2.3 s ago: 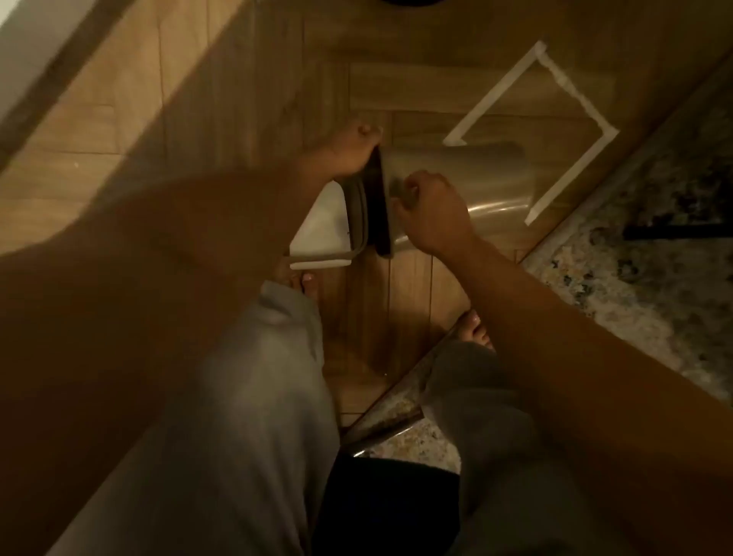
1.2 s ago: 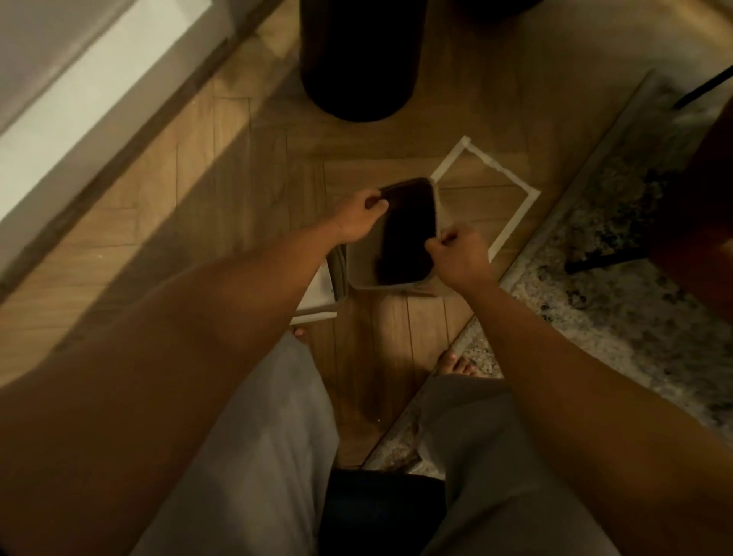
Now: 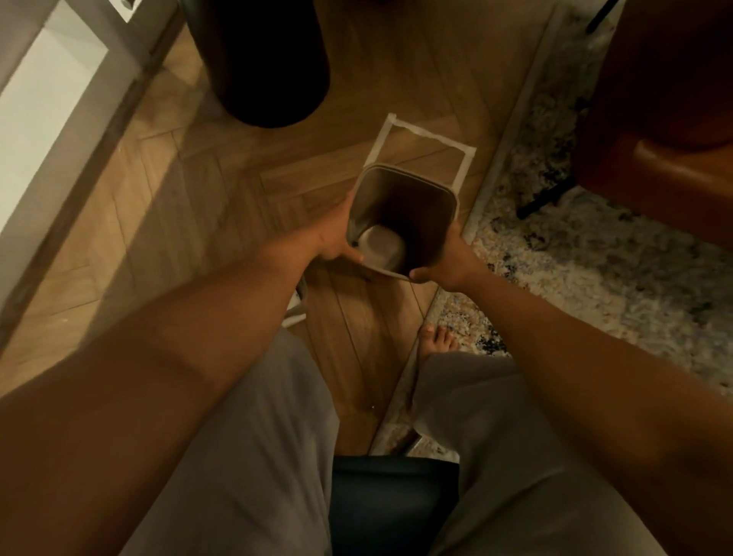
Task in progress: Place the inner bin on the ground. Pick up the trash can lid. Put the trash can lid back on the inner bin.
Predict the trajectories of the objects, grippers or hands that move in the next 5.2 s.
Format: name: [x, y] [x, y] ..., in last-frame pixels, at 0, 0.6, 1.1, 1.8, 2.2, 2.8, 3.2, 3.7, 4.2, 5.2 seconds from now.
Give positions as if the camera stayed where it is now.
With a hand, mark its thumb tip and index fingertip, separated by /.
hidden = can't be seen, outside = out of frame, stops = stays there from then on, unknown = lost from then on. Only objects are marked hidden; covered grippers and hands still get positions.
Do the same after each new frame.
beige plastic bin body: [401, 224] [403, 223] [394, 226] [384, 225] stops
beige lid with white swing flap: [297, 305] [297, 305] [297, 305] [297, 305] [297, 305] [279, 286] [254, 230] [261, 166] [373, 162] [387, 141]
left hand: [371, 263]/[365, 184] [370, 261]/[364, 184] [359, 249]/[356, 204] [236, 246]/[229, 240] [212, 272]/[197, 274] [230, 279]/[226, 290] [184, 229]/[182, 231] [167, 185]/[142, 153] [292, 143]/[269, 116] [337, 121]/[328, 135]
right hand: [412, 277]/[440, 214] [419, 270]/[441, 218] [417, 258]/[436, 236] [265, 215]/[272, 189] [253, 248]/[265, 230] [277, 277]/[289, 276] [255, 233]/[267, 229] [295, 166]/[304, 154] [467, 98]/[435, 115] [445, 104]/[463, 105]

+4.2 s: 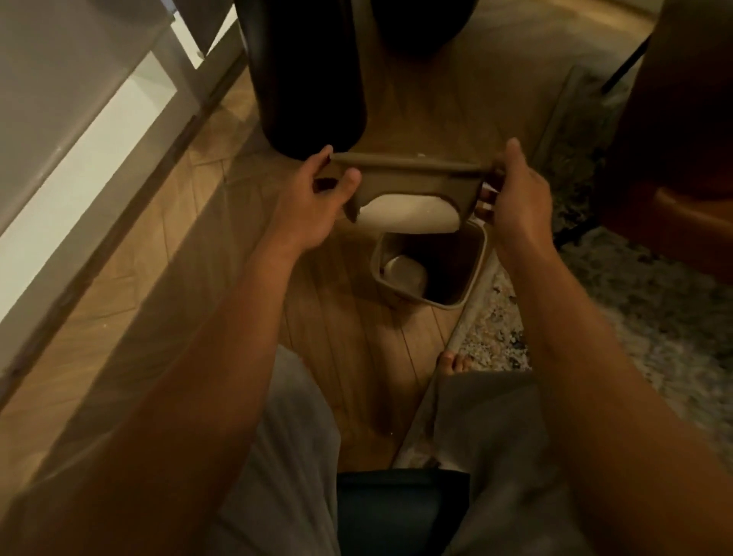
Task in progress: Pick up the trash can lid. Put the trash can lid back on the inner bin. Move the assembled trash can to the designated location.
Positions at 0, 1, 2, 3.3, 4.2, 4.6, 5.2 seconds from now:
beige plastic bin body: [428, 266] [428, 266] [428, 266] [428, 266] [416, 307] [411, 305] [418, 280]
beige lid with white swing flap: [410, 195] [421, 177] [426, 245] [422, 248] [422, 252] [419, 254] [426, 234]
left hand: [359, 172]/[334, 150] [390, 157]/[376, 169] [406, 239]/[394, 211] [404, 243]/[393, 197] [401, 295]/[389, 226] [391, 300]/[379, 233] [399, 270]/[393, 223]
right hand: [510, 142]/[479, 156] [488, 147]/[499, 149] [448, 238]/[488, 222] [450, 272]/[489, 223] [435, 319]/[463, 273] [431, 317]/[482, 270] [437, 288]/[489, 246]

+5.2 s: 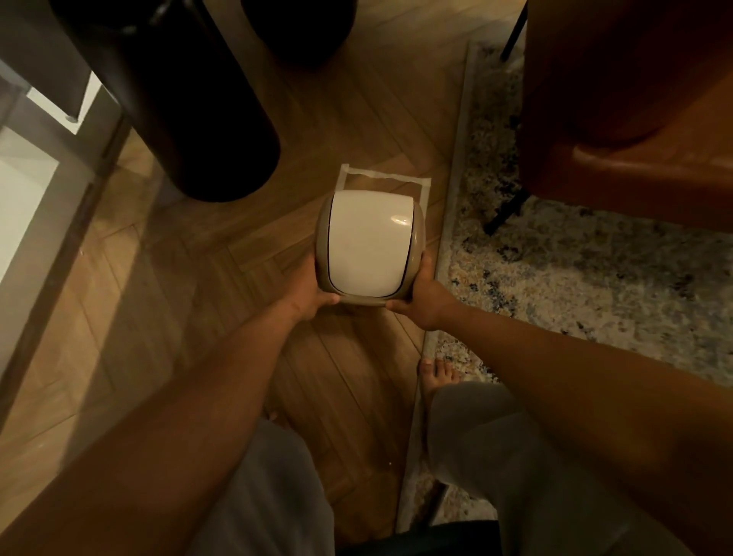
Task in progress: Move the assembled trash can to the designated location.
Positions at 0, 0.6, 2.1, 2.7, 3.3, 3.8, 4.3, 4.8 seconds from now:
beige plastic bin body: [364, 304] [374, 293] [384, 222] [385, 194] [387, 185] [384, 175] [382, 190] [381, 188]
beige lid with white swing flap: [369, 244] [378, 234] [390, 169] [396, 133] [398, 125] [393, 107] [390, 126] [389, 123]
left hand: [341, 298]/[321, 250] [356, 289]/[329, 227] [369, 219]/[343, 169] [375, 184]/[348, 125] [376, 176]/[348, 116] [374, 157]/[352, 117] [368, 176]/[345, 133] [367, 173]/[347, 125]
right hand: [386, 306]/[427, 247] [388, 297]/[426, 229] [401, 224]/[433, 165] [407, 187]/[437, 142] [407, 181]/[434, 131] [405, 162]/[424, 122] [400, 180]/[420, 143] [402, 177]/[427, 129]

